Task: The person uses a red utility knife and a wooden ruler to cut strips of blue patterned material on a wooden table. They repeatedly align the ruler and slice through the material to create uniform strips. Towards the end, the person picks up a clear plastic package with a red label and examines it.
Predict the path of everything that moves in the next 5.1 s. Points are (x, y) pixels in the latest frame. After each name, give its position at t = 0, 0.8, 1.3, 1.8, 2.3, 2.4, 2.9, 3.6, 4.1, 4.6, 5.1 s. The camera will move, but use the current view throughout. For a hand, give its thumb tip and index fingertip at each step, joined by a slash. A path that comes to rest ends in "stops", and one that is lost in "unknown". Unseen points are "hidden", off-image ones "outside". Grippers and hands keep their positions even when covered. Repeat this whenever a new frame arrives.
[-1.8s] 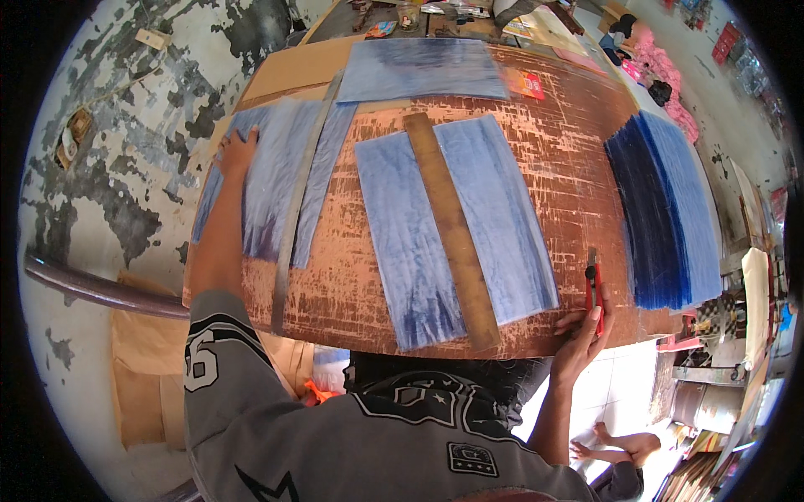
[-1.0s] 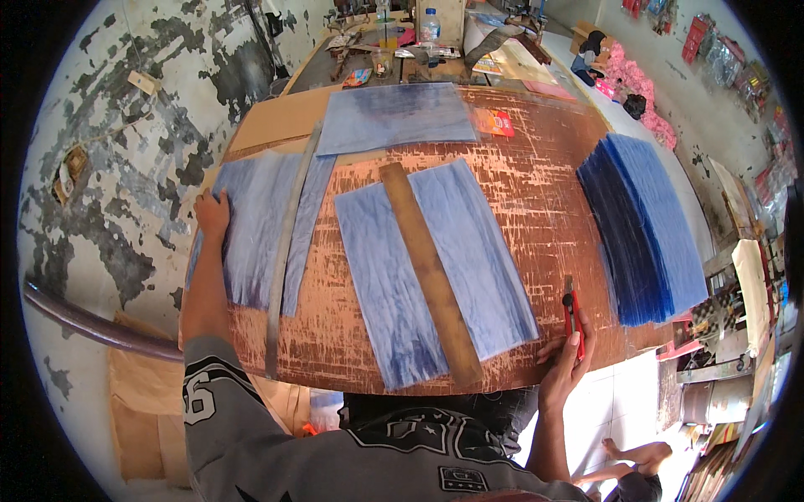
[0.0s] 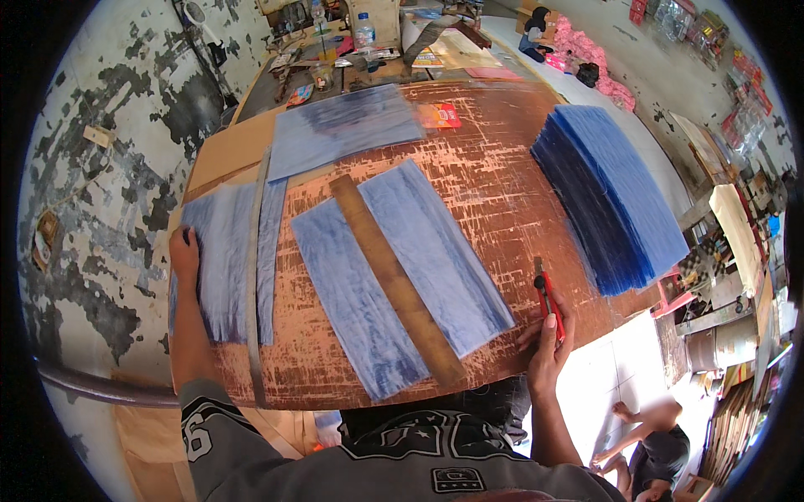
red utility knife: (549, 299) (548, 299) (550, 298) (549, 302) (547, 308) (547, 308) (553, 301) (278, 250) (254, 254) (566, 206) (481, 225)
left hand: (191, 228)/(184, 226) (216, 188)/(217, 184) (225, 181)/(223, 179) (217, 178)/(218, 179) (226, 179)/(222, 174) (227, 180)/(221, 173) (230, 157)/(226, 146) (579, 401)/(582, 388) (607, 433)/(611, 424) (441, 344)/(453, 324) (389, 277)/(360, 221)
right hand: (554, 316)/(554, 293) (550, 314)/(551, 292) (551, 314)/(553, 293) (544, 314)/(554, 294) (543, 315)/(552, 299) (544, 315)/(550, 299) (559, 310)/(555, 289) (315, 239)/(274, 219) (293, 240)/(249, 224) (618, 224)/(577, 194) (499, 221)/(480, 209)

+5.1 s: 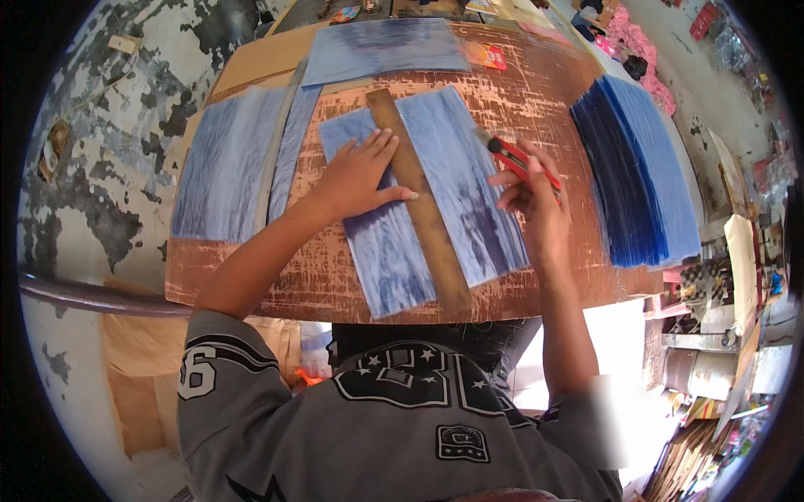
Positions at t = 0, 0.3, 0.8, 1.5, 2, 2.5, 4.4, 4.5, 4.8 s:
red utility knife: (515, 158) (447, 108) (414, 103) (454, 190) (496, 301) (531, 305) (501, 322) (504, 326) (532, 284)
right hand: (535, 157)/(515, 143) (449, 106)/(438, 98) (411, 102)/(406, 97) (454, 195)/(443, 178) (497, 316)/(489, 287) (533, 319)/(525, 291) (506, 336)/(499, 309) (508, 341)/(501, 314) (537, 295)/(528, 269)

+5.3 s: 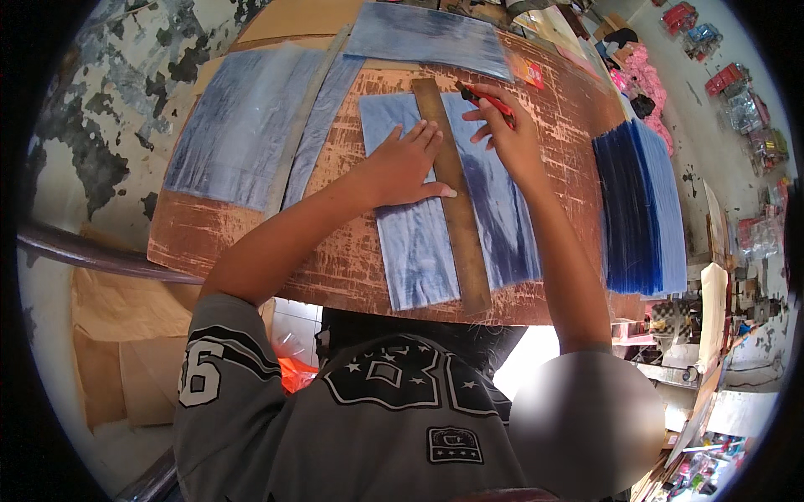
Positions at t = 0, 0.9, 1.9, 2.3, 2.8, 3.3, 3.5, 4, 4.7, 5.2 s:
red utility knife: (486, 102) (496, 210) (537, 200) (469, 100) (472, 137) (513, 297) (524, 345) (559, 246) (486, 105) (485, 112)
right hand: (484, 100)/(476, 89) (498, 218)/(488, 196) (539, 207)/(530, 185) (465, 100)/(457, 91) (471, 143)/(463, 126) (516, 311)/(510, 286) (525, 354)/(518, 331) (561, 259)/(558, 226) (480, 102)/(481, 90) (479, 110)/(479, 97)

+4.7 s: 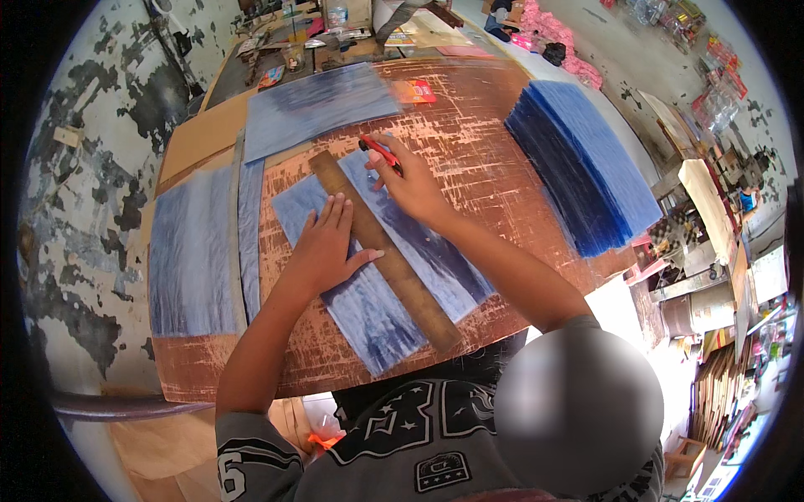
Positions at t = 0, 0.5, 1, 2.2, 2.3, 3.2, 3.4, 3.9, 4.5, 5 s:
red utility knife: (379, 153) (383, 158) (382, 163) (360, 169) (360, 169) (473, 323) (494, 353) (477, 278) (413, 241) (439, 279)
left hand: (377, 254)/(344, 201) (374, 258)/(343, 202) (373, 270)/(336, 219) (381, 265)/(346, 207) (382, 264)/(346, 208) (379, 261)/(344, 219) (374, 260)/(340, 218) (385, 267)/(349, 215) (405, 296)/(372, 244) (407, 293)/(371, 243)
right hand: (370, 155)/(370, 140) (374, 161)/(373, 147) (370, 167)/(369, 149) (362, 171)/(353, 156) (362, 173)/(353, 158) (483, 340)/(470, 317) (505, 369)/(489, 348) (482, 290)/(474, 265) (416, 249)/(407, 228) (445, 289)/(432, 266)

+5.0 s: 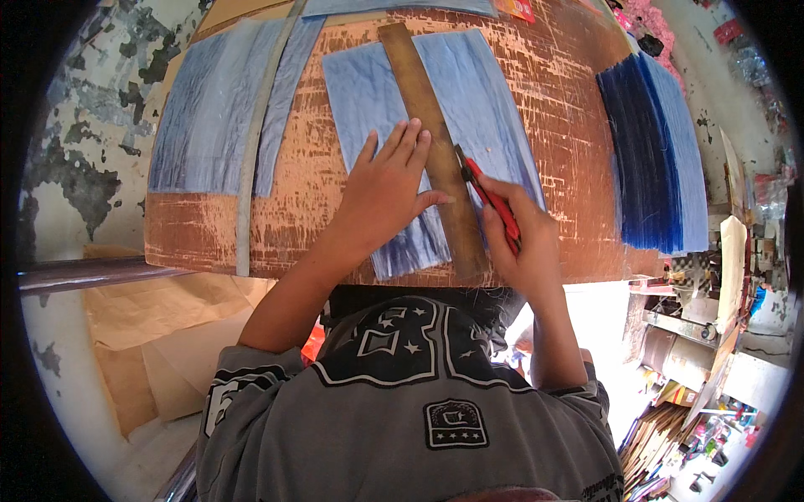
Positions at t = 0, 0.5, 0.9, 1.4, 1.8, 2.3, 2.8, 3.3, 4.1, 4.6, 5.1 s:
red utility knife: (489, 197) (511, 314) (543, 155) (439, 42) (435, 47) (514, 141) (578, 80) (574, 99) stops
clear plastic package with red and orange label: (515, 9) (515, 9) (515, 9) (515, 9) (515, 9) (515, 9) (515, 9) (515, 9) (501, 13) outside outside
left hand: (444, 200)/(423, 132) (441, 198)/(419, 130) (441, 149)/(410, 83) (424, 127)/(393, 79) (421, 126)/(389, 94) (422, 130)/(391, 77) (419, 117)/(390, 62) (424, 117)/(397, 67) (416, 115)/(392, 71) (424, 113)/(403, 67) (419, 110)/(396, 59)
right hand: (492, 211)/(488, 179) (515, 335)/(511, 305) (541, 167)/(541, 141) (435, 46)/(432, 32) (432, 51)/(429, 36) (515, 149)/(501, 126) (540, 96)/(561, 79) (514, 29)/(534, 15) (516, 10)/(519, 11) outside unknown

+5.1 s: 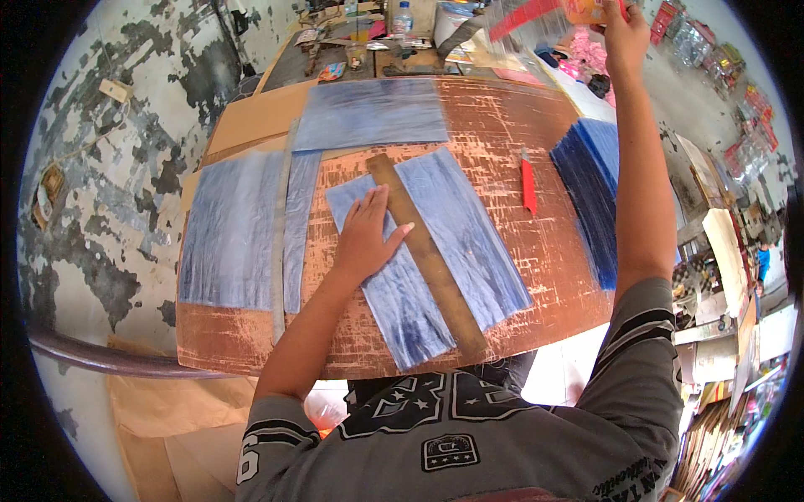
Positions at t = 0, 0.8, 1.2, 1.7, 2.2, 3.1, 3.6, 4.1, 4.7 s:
clear plastic package with red and orange label: (533, 15) (464, 123) (445, 156) (460, 179) (475, 194) (468, 182) (427, 186) (414, 176) (423, 150)
left hand: (409, 228)/(383, 186) (353, 200)/(357, 187) (338, 253)/(336, 242) (310, 283)/(364, 263) (353, 272)/(420, 282) (411, 238)/(432, 242) (406, 204)/(424, 206) (401, 203)/(419, 203) (398, 185)/(416, 185)
right hand: outside (596, 52)/(577, 50) (545, 61)/(530, 71) (536, 73)/(520, 76) (530, 74)/(515, 82) (544, 81)/(532, 59) (543, 79)/(539, 56) (508, 111)/(485, 85) (510, 104)/(493, 86)

